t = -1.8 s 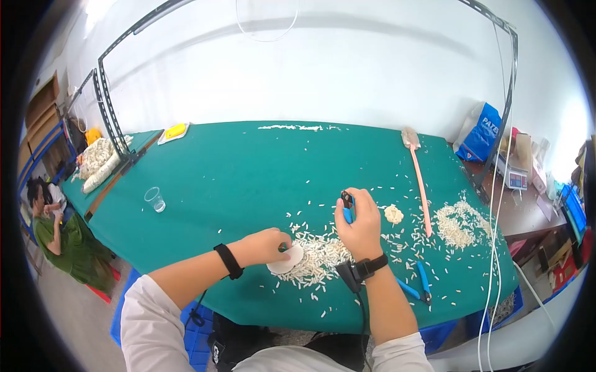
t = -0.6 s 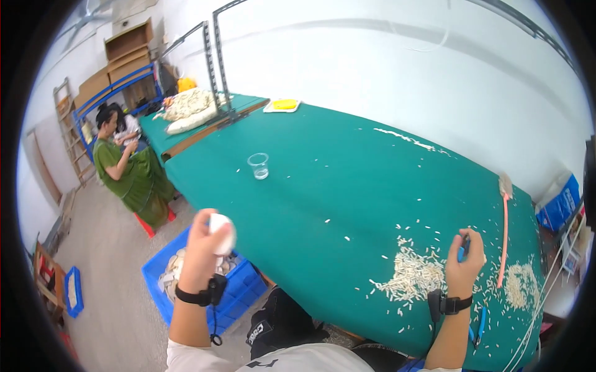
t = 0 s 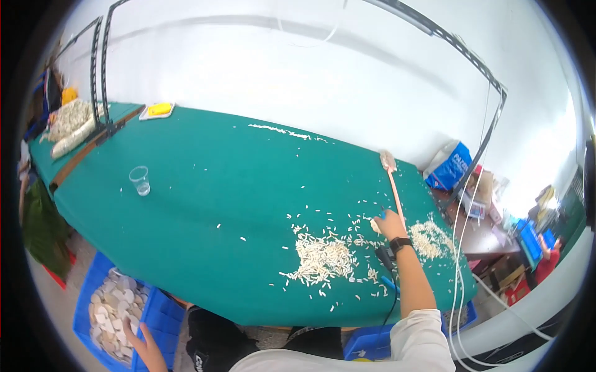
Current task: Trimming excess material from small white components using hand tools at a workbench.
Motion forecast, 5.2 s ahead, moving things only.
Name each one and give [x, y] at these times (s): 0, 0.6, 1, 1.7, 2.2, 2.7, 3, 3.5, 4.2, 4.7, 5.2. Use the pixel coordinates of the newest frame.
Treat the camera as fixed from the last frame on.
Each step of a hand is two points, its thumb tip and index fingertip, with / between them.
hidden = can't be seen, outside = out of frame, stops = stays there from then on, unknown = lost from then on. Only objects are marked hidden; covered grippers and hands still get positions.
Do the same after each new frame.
blue-handled flush cutters: [383, 215] [378, 229] [334, 238] [95, 246] [111, 278] hidden hidden hidden hidden hidden hidden
beige flower-shaped piece: [375, 225] [371, 232] [327, 244] [92, 263] [119, 356] hidden hidden hidden hidden hidden hidden
left hand: [138, 326]/[124, 317] [199, 276]/[182, 256] [225, 279]/[207, 257] [89, 278]/[119, 297] [111, 356]/[122, 355] outside outside unknown
right hand: [373, 218]/[382, 214] [370, 237]/[379, 225] [369, 250]/[373, 242] [91, 260]/[87, 242] [109, 284]/[108, 276] [104, 303]/[111, 299] unknown

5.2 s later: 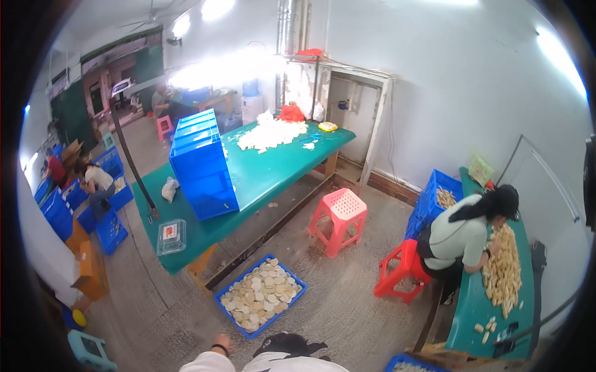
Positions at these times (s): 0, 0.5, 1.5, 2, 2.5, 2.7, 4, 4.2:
pink plastic stool: [339, 219] [339, 219] [339, 219] [344, 210] [336, 204] [343, 203] hidden hidden
left hand: [235, 343]/[235, 346] [270, 307]/[270, 309] [274, 238]/[277, 241] [277, 192]/[269, 187] [275, 199]/[267, 195] [274, 198]/[266, 193] [277, 191]/[265, 192] [277, 187]/[265, 188]
right hand: outside [399, 328]/[400, 330] [366, 224]/[368, 227] [362, 212]/[361, 210] [342, 198]/[344, 201] [345, 185]/[348, 189] [319, 161]/[315, 157] [319, 158]/[315, 154]

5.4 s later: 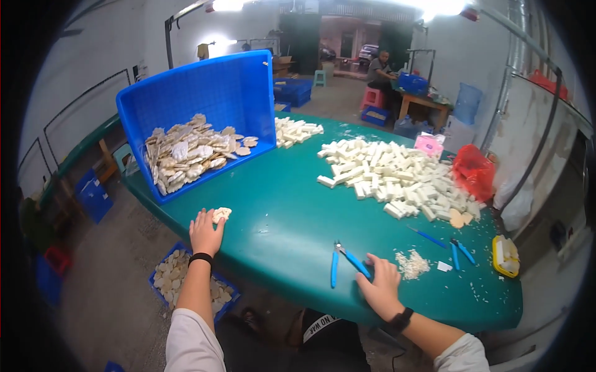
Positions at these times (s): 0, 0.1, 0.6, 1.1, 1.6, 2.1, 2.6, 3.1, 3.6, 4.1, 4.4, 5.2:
right hand: [359, 278]/[369, 258] [360, 275]/[373, 256] [363, 272]/[382, 245] [365, 265]/[381, 243] [373, 263]/[383, 245] [373, 268]/[381, 253] [367, 279]/[374, 267] [364, 279]/[365, 273] [350, 291]/[350, 283] [350, 291]/[351, 282] [347, 291]/[351, 282] [396, 253]/[403, 244]

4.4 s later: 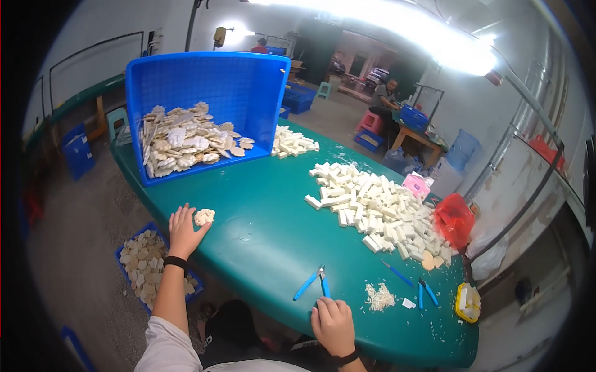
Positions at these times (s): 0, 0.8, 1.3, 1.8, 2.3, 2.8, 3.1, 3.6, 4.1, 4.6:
thin blue-handled scraper knife: [398, 272] [398, 272] [386, 274] [387, 271] [388, 267] [385, 263] [382, 263] [393, 255] [398, 229] [361, 248]
white flower-shaped piece: hidden hidden hidden hidden hidden hidden hidden [177, 122] [314, 190] [347, 237]
left hand: [208, 226]/[195, 211] [206, 225]/[197, 208] [204, 226]/[195, 210] [190, 204]/[178, 191] [172, 169]/[164, 154] [159, 163]/[157, 156] [156, 160]/[154, 153] [172, 118]/[177, 122] [319, 192]/[318, 180] [343, 218]/[361, 228]
right hand: [316, 311]/[320, 303] [368, 284]/[376, 277] [393, 282]/[395, 277] [391, 277]/[396, 273] [392, 272]/[396, 272] [390, 270]/[392, 269] [390, 270]/[390, 268] [394, 262]/[397, 262] [400, 236]/[399, 236] [363, 252]/[368, 258]

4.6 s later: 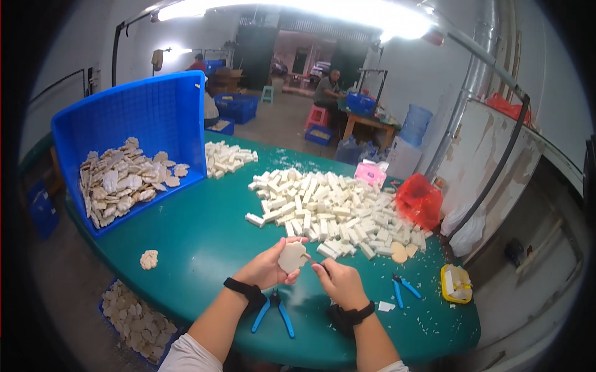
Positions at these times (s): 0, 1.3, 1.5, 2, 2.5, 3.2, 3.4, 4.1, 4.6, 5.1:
thin blue-handled scraper knife: [314, 262] [299, 265] [299, 266] [297, 269] [312, 258] [334, 253] [341, 254] [343, 256] [350, 257] [349, 256]
white flower-shaped piece: [292, 256] [290, 267] [290, 269] [290, 269] [287, 261] [316, 251] [327, 249] [329, 250] [338, 248] [337, 248]
left hand: [282, 236]/[306, 242] [285, 246]/[306, 251] [285, 246]/[306, 253] [285, 243]/[303, 250] [277, 238]/[301, 246] [293, 257]/[304, 248] [281, 239]/[309, 244] [277, 238]/[312, 250] [302, 283]/[306, 239] [301, 281]/[308, 240]
right hand: [315, 268]/[323, 271] [305, 271]/[312, 278] [304, 272]/[313, 280] [303, 276]/[309, 282] [312, 265]/[317, 275] [326, 254]/[318, 263] [337, 252]/[331, 263] [339, 253]/[332, 264] [348, 252]/[340, 260] [347, 253]/[341, 264]

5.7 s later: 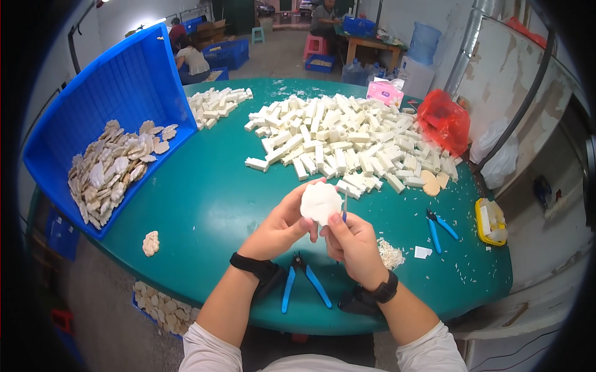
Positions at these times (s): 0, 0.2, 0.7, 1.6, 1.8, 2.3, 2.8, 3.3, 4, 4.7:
thin blue-handled scraper knife: [345, 210] [332, 223] [323, 220] [313, 219] [313, 219] [313, 221] [310, 223] [312, 221] [310, 227] [284, 242]
white flower-shaped piece: [320, 203] [307, 202] [297, 225] [303, 229] [304, 230] [304, 231] [301, 232] [305, 232] [300, 232] [311, 250]
left hand: [313, 221]/[323, 181] [282, 190]/[320, 192] [291, 195]/[318, 239] [296, 201]/[317, 241] [296, 201]/[318, 239] [299, 206]/[316, 240] [297, 206]/[314, 242] [298, 205]/[315, 232] [301, 209]/[309, 251] [304, 204]/[311, 224]
right hand: [336, 213]/[325, 230] [331, 223]/[319, 246] [327, 227]/[334, 233] [320, 223]/[329, 240] [321, 223]/[329, 242] [321, 227]/[329, 243] [319, 231]/[330, 245] [320, 229]/[329, 244] [317, 236]/[327, 246] [301, 249]/[301, 246]

